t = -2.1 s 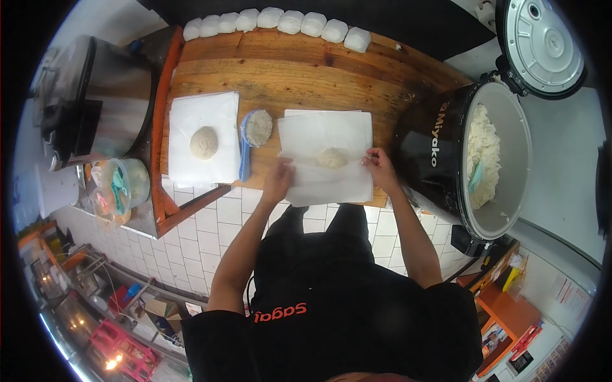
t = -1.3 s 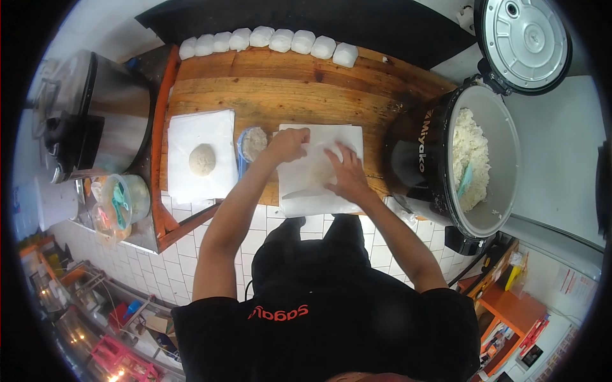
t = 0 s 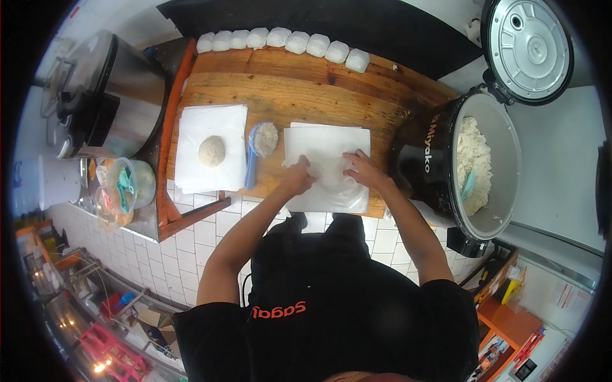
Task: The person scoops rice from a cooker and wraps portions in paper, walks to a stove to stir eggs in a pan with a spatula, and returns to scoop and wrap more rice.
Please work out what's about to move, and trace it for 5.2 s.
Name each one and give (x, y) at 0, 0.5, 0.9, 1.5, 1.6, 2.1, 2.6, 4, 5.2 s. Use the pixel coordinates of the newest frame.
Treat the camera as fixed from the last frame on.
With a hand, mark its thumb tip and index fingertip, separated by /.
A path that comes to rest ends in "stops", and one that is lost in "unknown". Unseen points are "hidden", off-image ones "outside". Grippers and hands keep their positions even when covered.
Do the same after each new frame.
rice portion with white wrapping paper: (329, 170) (331, 174) (331, 177) (330, 166) (326, 161) (349, 115) (376, 66) (376, 57) (372, 59)
left hand: (313, 178)/(308, 169) (316, 182)/(317, 172) (316, 187)/(314, 179) (311, 170)/(319, 160) (308, 164)/(315, 152) (341, 108)/(341, 98) (345, 59)/(351, 42) (302, 47)/(303, 26) (273, 39)/(256, 18)
right hand: (346, 173)/(345, 163) (347, 174)/(349, 171) (347, 179)/(349, 177) (347, 167)/(345, 161) (343, 162)/(339, 150) (352, 110)/(347, 100) (380, 54)/(389, 62) (359, 55)/(373, 47) (373, 61)/(380, 61)

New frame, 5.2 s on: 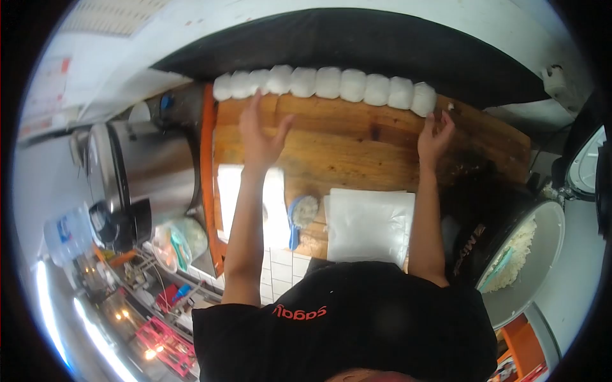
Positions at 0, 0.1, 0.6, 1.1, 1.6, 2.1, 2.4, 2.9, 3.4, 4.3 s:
rice portion with white wrapping paper: (258, 205) (258, 205) (258, 205) (258, 209) (256, 211) (257, 210) (257, 212) (256, 211) (259, 210) (263, 218)
blue plastic rice scoop: (301, 213) (301, 213) (304, 204) (366, 241) stops
left hand: (290, 121)/(260, 94) (249, 165)/(225, 153) (254, 247)/(246, 235) (243, 245)/(245, 240) (238, 247)/(239, 239) (238, 243)/(238, 238) (237, 242)/(234, 234) (236, 246)/(233, 233) (233, 243)/(232, 235) (242, 258)/(239, 244)
right hand: (424, 117)/(433, 114) (406, 151)/(411, 150) (298, 234)/(309, 225) (359, 264)/(362, 262) (266, 254)/(266, 238) (270, 249)/(269, 241) (257, 248)/(260, 241) (254, 240)/(259, 237) (277, 243)/(276, 238) (271, 226)/(277, 223)

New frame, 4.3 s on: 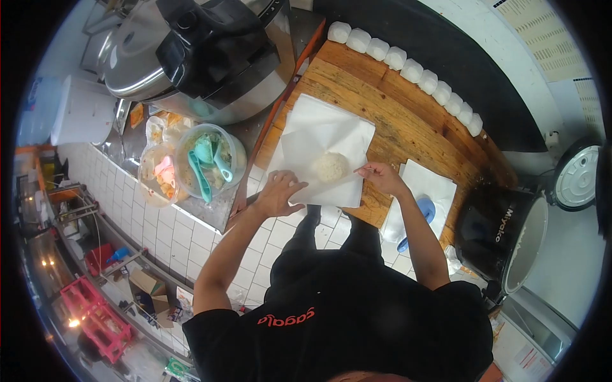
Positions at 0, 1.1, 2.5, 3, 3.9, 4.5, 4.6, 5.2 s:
rice portion with white wrapping paper: (331, 167) (328, 162) (325, 157) (328, 157) (440, 179) (490, 141) (495, 140) (488, 135)
left hand: (301, 204)/(305, 185) (305, 137)/(301, 128) (309, 165)/(305, 158) (309, 162)/(304, 161) (417, 176)/(418, 155) (420, 214)/(412, 194) (419, 212)/(411, 193) (419, 215)/(410, 200)
right hand: (361, 172)/(359, 173) (332, 181)/(328, 172) (344, 153)/(341, 147) (341, 150)/(341, 144) (435, 182)/(429, 165) (490, 132)/(490, 138) (494, 133)/(497, 140) (490, 132)/(490, 138)

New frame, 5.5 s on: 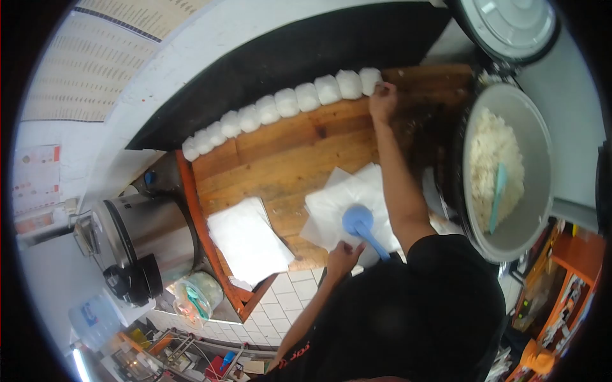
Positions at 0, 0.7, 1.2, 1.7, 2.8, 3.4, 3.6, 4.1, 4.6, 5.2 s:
blue plastic rice scoop: (359, 223) (363, 218) (429, 206) (476, 189) (474, 207) (531, 168) (527, 171) (522, 179) (529, 171) (247, 256)
teal rice paddle: (500, 187) (500, 188) (501, 201) (520, 195) (513, 197) (514, 165) (519, 175) (521, 164) (540, 137) (338, 226)
left hand: (364, 246)/(348, 248) (374, 240)/(366, 236) (467, 246)/(456, 236) (478, 188)/(472, 184) (483, 208)/(479, 204) (541, 206)/(528, 215) (536, 210)/(525, 217) (531, 213)/(520, 221) (528, 219)/(517, 227) (260, 283)/(249, 274)
right hand: (376, 85)/(385, 84) (519, 223)/(516, 214) (521, 209)/(520, 206) (549, 232)/(557, 215) (530, 237)/(541, 216) (550, 227)/(556, 206) (557, 234)/(557, 214) (559, 228)/(566, 211) (565, 219)/(570, 201) (354, 329)/(341, 307)

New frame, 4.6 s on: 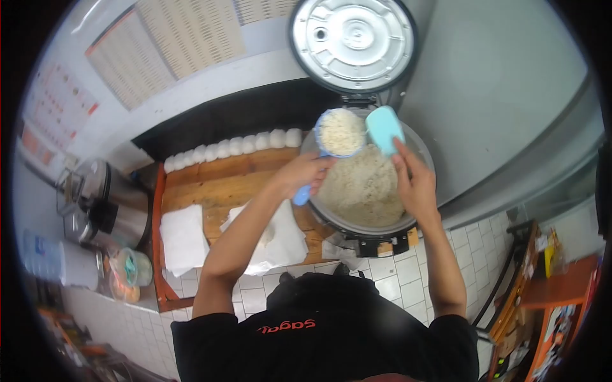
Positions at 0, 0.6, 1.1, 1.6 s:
blue plastic rice scoop: (338, 137) (170, 225) (155, 196) (399, 179)
teal rice paddle: (385, 131) (186, 202) (368, 163) (428, 212)
left hand: (334, 161)/(326, 169) (175, 238)/(172, 235) (167, 213)/(157, 209) (383, 173)/(384, 168)
right hand: (398, 162)/(397, 145) (197, 215)/(197, 202) (367, 194)/(374, 177) (410, 227)/(429, 216)

